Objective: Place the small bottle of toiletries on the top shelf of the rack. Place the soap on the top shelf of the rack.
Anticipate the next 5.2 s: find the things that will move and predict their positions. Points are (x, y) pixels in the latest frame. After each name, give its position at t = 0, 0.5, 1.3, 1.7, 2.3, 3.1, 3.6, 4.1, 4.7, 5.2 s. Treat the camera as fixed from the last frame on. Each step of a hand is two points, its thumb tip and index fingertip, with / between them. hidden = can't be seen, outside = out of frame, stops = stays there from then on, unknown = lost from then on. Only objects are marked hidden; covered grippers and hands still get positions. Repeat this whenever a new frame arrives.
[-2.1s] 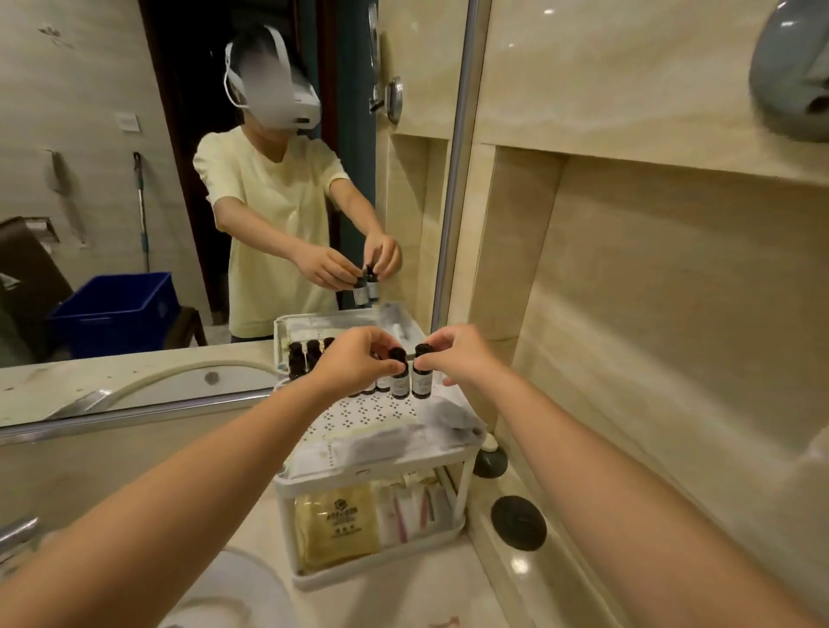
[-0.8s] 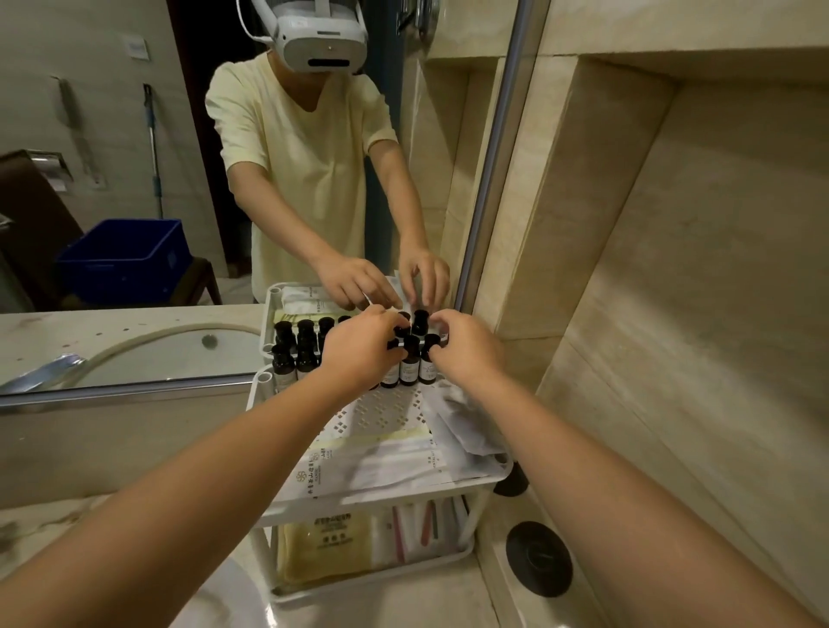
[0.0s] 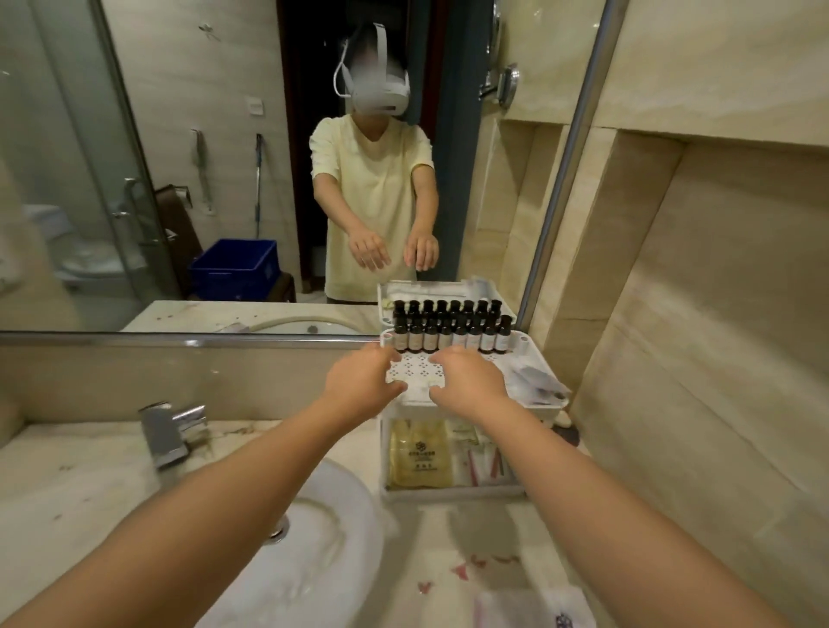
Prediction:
left hand: (407, 377)/(400, 350) (258, 479)/(250, 442) outside outside unknown
right hand: (435, 384)/(431, 353) (285, 482)/(281, 443) outside outside unknown

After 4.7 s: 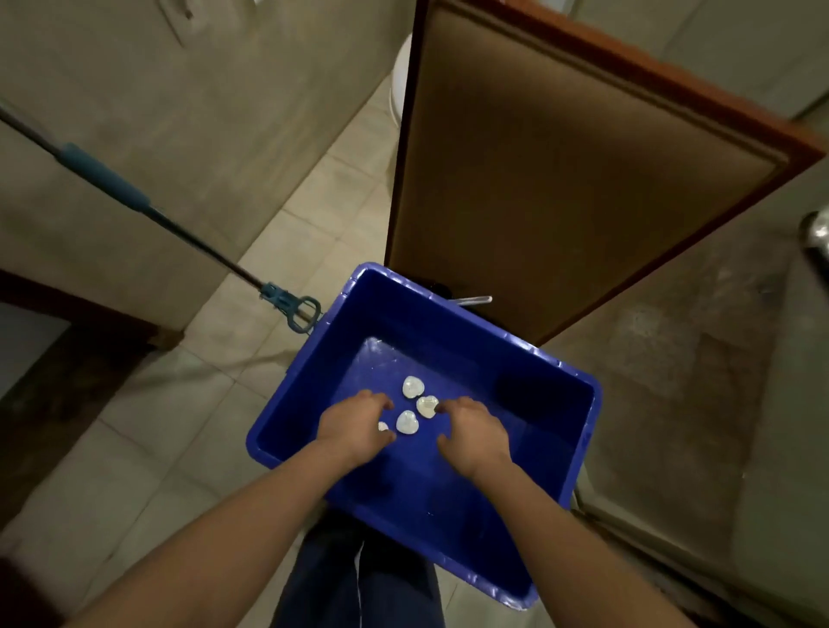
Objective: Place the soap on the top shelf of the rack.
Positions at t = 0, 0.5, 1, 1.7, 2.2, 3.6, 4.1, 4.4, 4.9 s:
small white heart-shaped soap: (413, 387) (413, 387) (413, 387) (396, 389) (403, 391) outside hidden hidden hidden
small white heart-shaped soap: (427, 407) (427, 407) (424, 405) (427, 408) (441, 429) outside hidden hidden hidden
left hand: (394, 427)/(390, 398) (400, 396)/(407, 374) (410, 392)/(418, 376) (397, 391)/(396, 385) (403, 392)/(414, 389) outside unknown
right hand: (449, 430)/(440, 403) (425, 419)/(426, 399) (431, 413)/(427, 397) (425, 406)/(429, 408) (419, 440)/(426, 428) outside unknown

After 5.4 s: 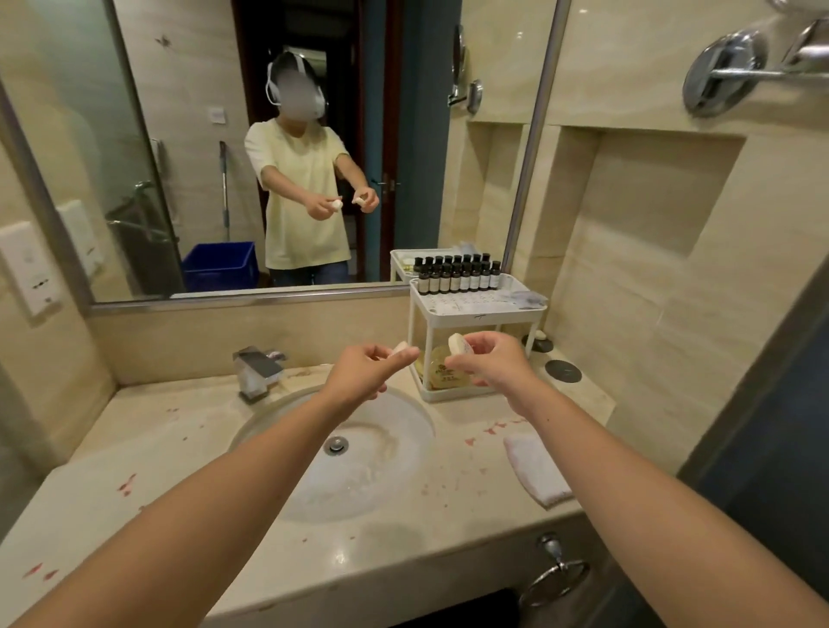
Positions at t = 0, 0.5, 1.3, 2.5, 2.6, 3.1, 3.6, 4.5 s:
small white heart-shaped soap: (402, 350) (428, 290) (433, 292) (432, 293) (432, 293) (432, 293) hidden hidden
small white heart-shaped soap: (457, 344) (472, 286) (453, 282) hidden hidden (457, 283) hidden hidden
left hand: (417, 347)/(395, 365) (444, 294)/(428, 290) (441, 293)/(426, 285) (427, 285)/(414, 275) (418, 288)/(405, 277) (323, 346)/(306, 332) (179, 517)/(132, 498) unknown
right hand: (443, 362)/(456, 342) (460, 302)/(467, 281) (446, 298)/(445, 286) (444, 281)/(437, 273) (436, 280)/(427, 270) (346, 336)/(329, 317) (216, 479)/(174, 460) outside

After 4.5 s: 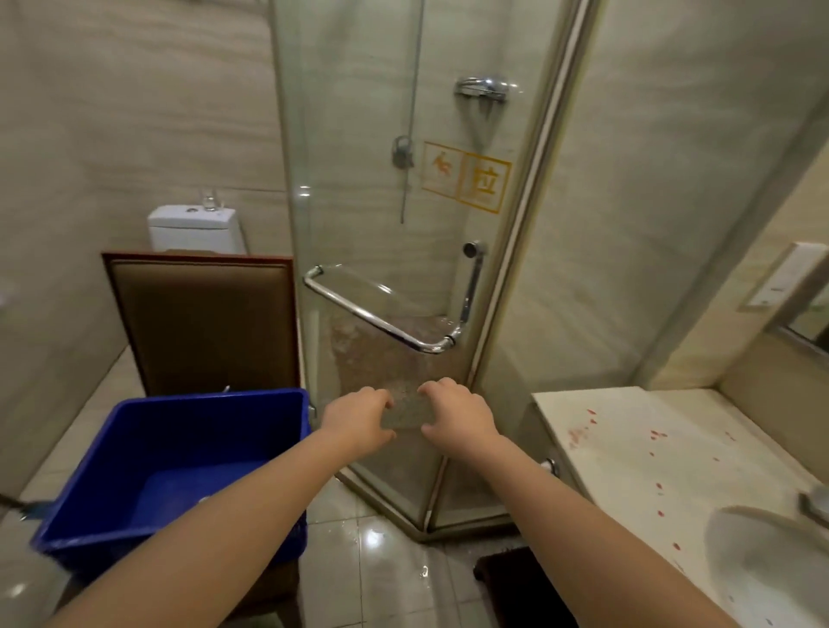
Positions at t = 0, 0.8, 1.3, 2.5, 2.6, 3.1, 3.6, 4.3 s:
small white heart-shaped soap: hidden hidden hidden (200, 501) (200, 501) (208, 501) (207, 458) (278, 405)
small white heart-shaped soap: hidden hidden hidden (182, 521) (182, 521) (182, 522) (190, 484) (257, 412)
left hand: (398, 429)/(394, 396) (249, 406)/(233, 387) (209, 435)/(189, 422) (181, 523)/(172, 516) (188, 527)/(170, 520) (184, 530)/(172, 523) (195, 484)/(194, 486) (260, 421)/(266, 410)
right hand: (423, 421)/(418, 386) (269, 391)/(255, 369) (235, 405)/(215, 391) (206, 504)/(202, 496) (206, 509)/(200, 497) (209, 511)/(213, 498) (207, 468)/(205, 457) (274, 394)/(281, 398)

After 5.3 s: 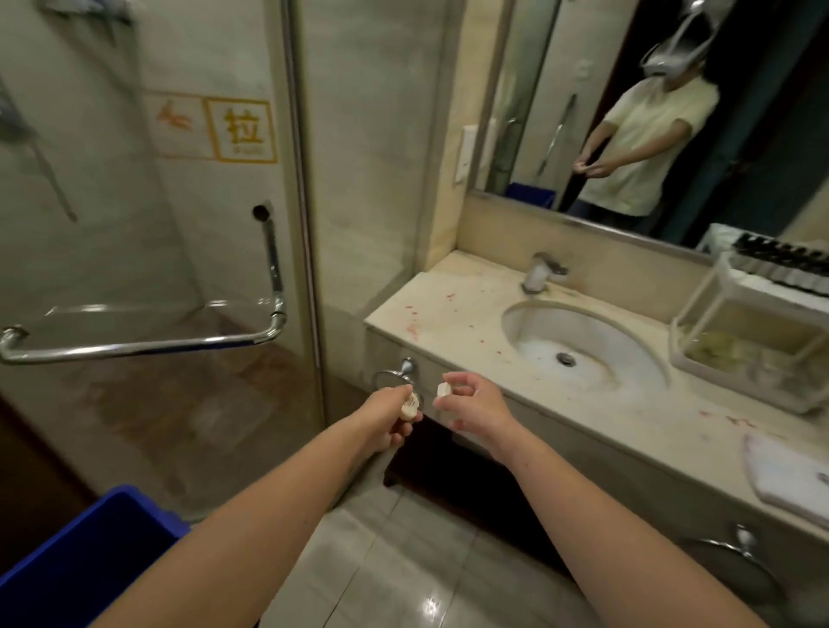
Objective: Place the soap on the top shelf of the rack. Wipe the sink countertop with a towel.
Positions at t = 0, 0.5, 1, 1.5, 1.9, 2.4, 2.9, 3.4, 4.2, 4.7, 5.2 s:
small white heart-shaped soap: (443, 391) (584, 353) (677, 328) (726, 308) (766, 303) (828, 280) (818, 281) (803, 293) stops
small white heart-shaped soap: (409, 405) (522, 360) (630, 311) (683, 292) (732, 286) (798, 269) (794, 276) (788, 290) (784, 286) stops
left hand: (407, 389)/(416, 403) (540, 347)/(539, 358) (642, 321)/(634, 311) (690, 303)/(693, 280) (736, 298)/(743, 280) (805, 278)/(807, 260) (795, 282)/(789, 274) (790, 293)/(790, 286) (792, 284)/(797, 270) (803, 271)/(798, 260) (799, 287)/(803, 272)
right hand: (435, 402)/(440, 380) (573, 369)/(579, 343) (666, 341)/(668, 311) (719, 317)/(720, 287) (766, 313)/(756, 286) outside (825, 290)/(828, 270) (811, 298)/(812, 281) (812, 291)/(810, 273) (817, 280)/(816, 264) (818, 297)/(821, 279)

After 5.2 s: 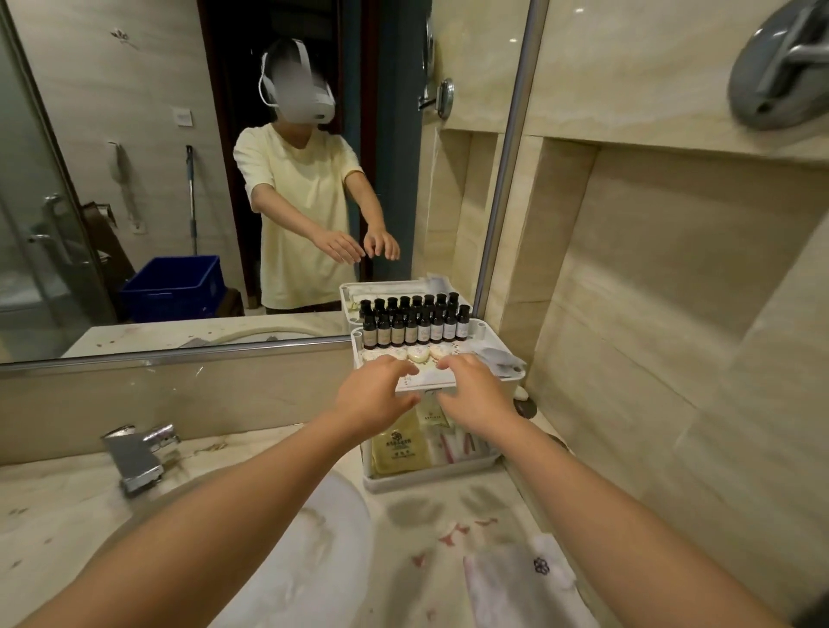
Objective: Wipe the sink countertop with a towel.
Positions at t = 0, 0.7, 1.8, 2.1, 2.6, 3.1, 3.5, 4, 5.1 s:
white folded towel with logo: (528, 585) (528, 585) (526, 611) (525, 611) (508, 579) (453, 533) (433, 542) (419, 591) outside
left hand: (420, 392)/(417, 364) (460, 510)/(459, 472) (480, 590)/(477, 552) (477, 562)/(477, 542) (457, 529)/(466, 522) (402, 511)/(408, 503) (382, 530)/(384, 527) (353, 600)/(356, 589) outside
right hand: (442, 392)/(436, 362) (487, 526)/(488, 474) (494, 613)/(501, 558) (490, 618)/(500, 559) (470, 586)/(481, 530) (432, 552)/(424, 499) (409, 572)/(399, 516) outside/(377, 573) outside

